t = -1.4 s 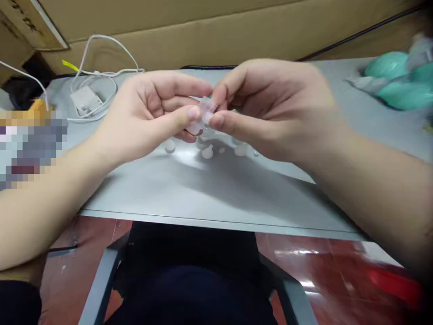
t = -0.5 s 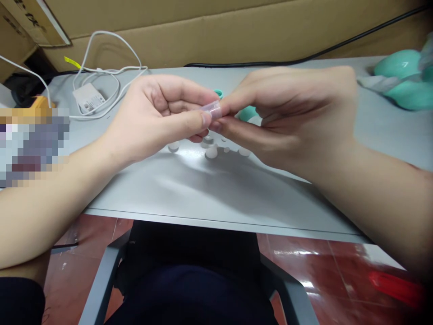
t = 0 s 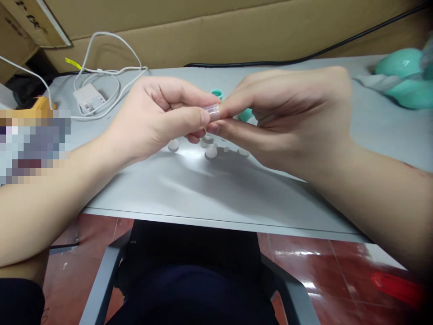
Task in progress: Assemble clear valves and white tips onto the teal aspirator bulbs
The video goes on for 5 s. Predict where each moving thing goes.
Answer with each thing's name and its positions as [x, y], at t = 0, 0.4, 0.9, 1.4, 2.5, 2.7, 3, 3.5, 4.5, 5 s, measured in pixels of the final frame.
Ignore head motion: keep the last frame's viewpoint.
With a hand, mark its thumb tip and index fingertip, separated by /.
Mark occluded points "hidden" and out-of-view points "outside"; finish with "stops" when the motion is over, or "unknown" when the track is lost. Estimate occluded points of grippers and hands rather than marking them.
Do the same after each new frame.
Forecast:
clear plastic valve: [211, 113] [231, 76] [231, 79] [224, 86] [219, 102] [219, 101] [219, 98] [218, 107] [213, 109] [179, 69]
teal aspirator bulb: hidden [173, 109] [175, 98] [189, 110] [180, 112] [180, 112] [181, 109] [182, 114] [179, 114] [154, 85]
left hand: [218, 118]/[215, 109] [249, 89]/[229, 94] [185, 98]/[174, 93] [208, 126]/[210, 103] [219, 134]/[206, 112] [220, 136]/[212, 116] [215, 121]/[211, 107] [210, 127]/[214, 108] [216, 138]/[212, 112] [186, 91]/[177, 80]
right hand: [206, 120]/[204, 136] [221, 93]/[246, 77] [213, 93]/[253, 49] [203, 102]/[232, 65] [216, 113]/[219, 102] [198, 115]/[219, 91] [191, 120]/[217, 93] [211, 114]/[215, 104] [198, 124]/[212, 116] [183, 148]/[168, 138]

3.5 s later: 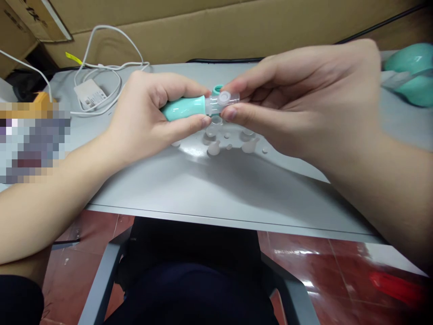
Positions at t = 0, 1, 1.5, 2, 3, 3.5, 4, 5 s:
clear plastic valve: [222, 102] [217, 104] [181, 63] [190, 93] [204, 102] [204, 103] [203, 108] [195, 85]
teal aspirator bulb: [185, 109] [182, 109] [156, 79] [167, 100] [176, 108] [177, 112] [177, 117] [178, 100]
white aspirator tip: [176, 144] [176, 144] [176, 144] [214, 111] [229, 93] [228, 97] [226, 103] [215, 74]
left hand: [212, 123]/[217, 103] [219, 134]/[215, 108] [188, 86]/[180, 75] [191, 117]/[180, 98] [213, 117]/[200, 110] [214, 118]/[206, 107] [211, 120]/[206, 114] [203, 91]/[197, 89]
right hand: [215, 110]/[218, 99] [200, 120]/[215, 111] [184, 145]/[170, 135] [203, 119]/[198, 119] [219, 107]/[224, 86] [203, 110]/[227, 87] [205, 106]/[221, 100] [219, 98]/[213, 41]

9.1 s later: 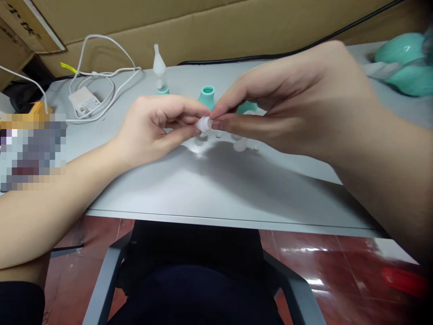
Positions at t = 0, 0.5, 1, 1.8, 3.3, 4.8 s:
left hand: [209, 138]/[215, 122] [205, 138]/[215, 121] [207, 135]/[214, 122] [208, 134]/[213, 121] [199, 130]/[215, 134] [205, 147]/[203, 147]
right hand: [206, 115]/[207, 126] [207, 121]/[210, 127] [211, 118]/[212, 126] [210, 118]/[209, 127] [197, 131]/[223, 120] unknown

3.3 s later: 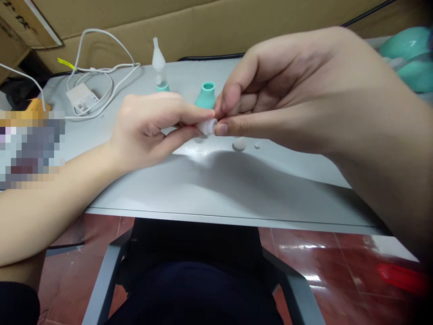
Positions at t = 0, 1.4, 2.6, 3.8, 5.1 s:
clear plastic valve: hidden [205, 127] [201, 107] [204, 112] [203, 110]
white aspirator tip: [206, 126] hidden [198, 146] stops
small white valve cap: hidden hidden [218, 98] [212, 110] [211, 109]
left hand: [199, 126]/[216, 130] [206, 144]/[204, 144] [213, 110]/[217, 89] [207, 113]/[216, 92] [215, 109]/[212, 88]

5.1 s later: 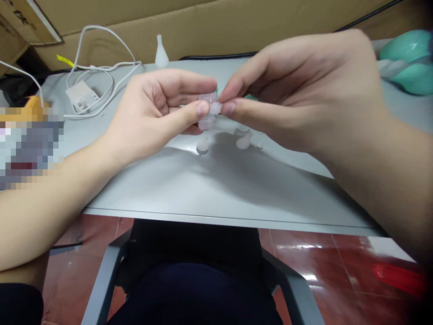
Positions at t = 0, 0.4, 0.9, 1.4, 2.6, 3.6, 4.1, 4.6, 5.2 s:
clear plastic valve: [207, 110] [206, 109] [206, 108] [209, 113] [209, 116] [214, 116] [211, 112] [207, 118] [206, 116]
small white valve cap: [216, 108] [215, 107] [215, 107] [217, 113] [216, 114] [220, 117] [213, 118] hidden hidden
left hand: [220, 109]/[216, 87] [219, 107]/[214, 86] [229, 113]/[216, 85] unknown
right hand: [219, 103]/[220, 108] [208, 106]/[216, 105] [206, 108]/[220, 105] [197, 123]/[222, 112] [207, 114]/[217, 110] [217, 123]/[209, 100] [205, 117]/[207, 109] [200, 124]/[206, 122] [194, 123]/[204, 122]

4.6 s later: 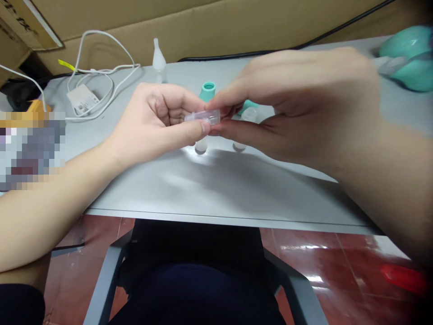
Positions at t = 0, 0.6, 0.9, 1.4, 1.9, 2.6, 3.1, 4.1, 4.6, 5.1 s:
clear plastic valve: [204, 118] [203, 117] [199, 121] [239, 65] [246, 65] [245, 63] [234, 78] [225, 103] [225, 105] [224, 109]
teal aspirator bulb: [207, 92] [207, 92] [207, 92] [207, 92] [204, 95] [205, 96] [199, 93] [197, 107] [198, 109] [199, 112]
small white valve cap: hidden hidden hidden [246, 60] [247, 63] [249, 53] [238, 74] [227, 102] [225, 104] [224, 108]
left hand: [225, 133]/[213, 121] [234, 134]/[215, 120] [229, 138]/[200, 130] [215, 103]/[208, 85] [207, 104]/[211, 95] [212, 109]/[214, 101] [214, 101]/[208, 104] [210, 120]/[207, 112] [216, 119]/[201, 117] [204, 121]/[208, 117]
right hand: [197, 124]/[203, 122] [191, 123]/[201, 123] [198, 123]/[198, 121] [233, 67]/[232, 66] [245, 70]/[236, 62] [243, 62]/[234, 53] [232, 83]/[224, 73] [218, 109]/[216, 106] [222, 110]/[218, 110] [222, 110]/[215, 115]

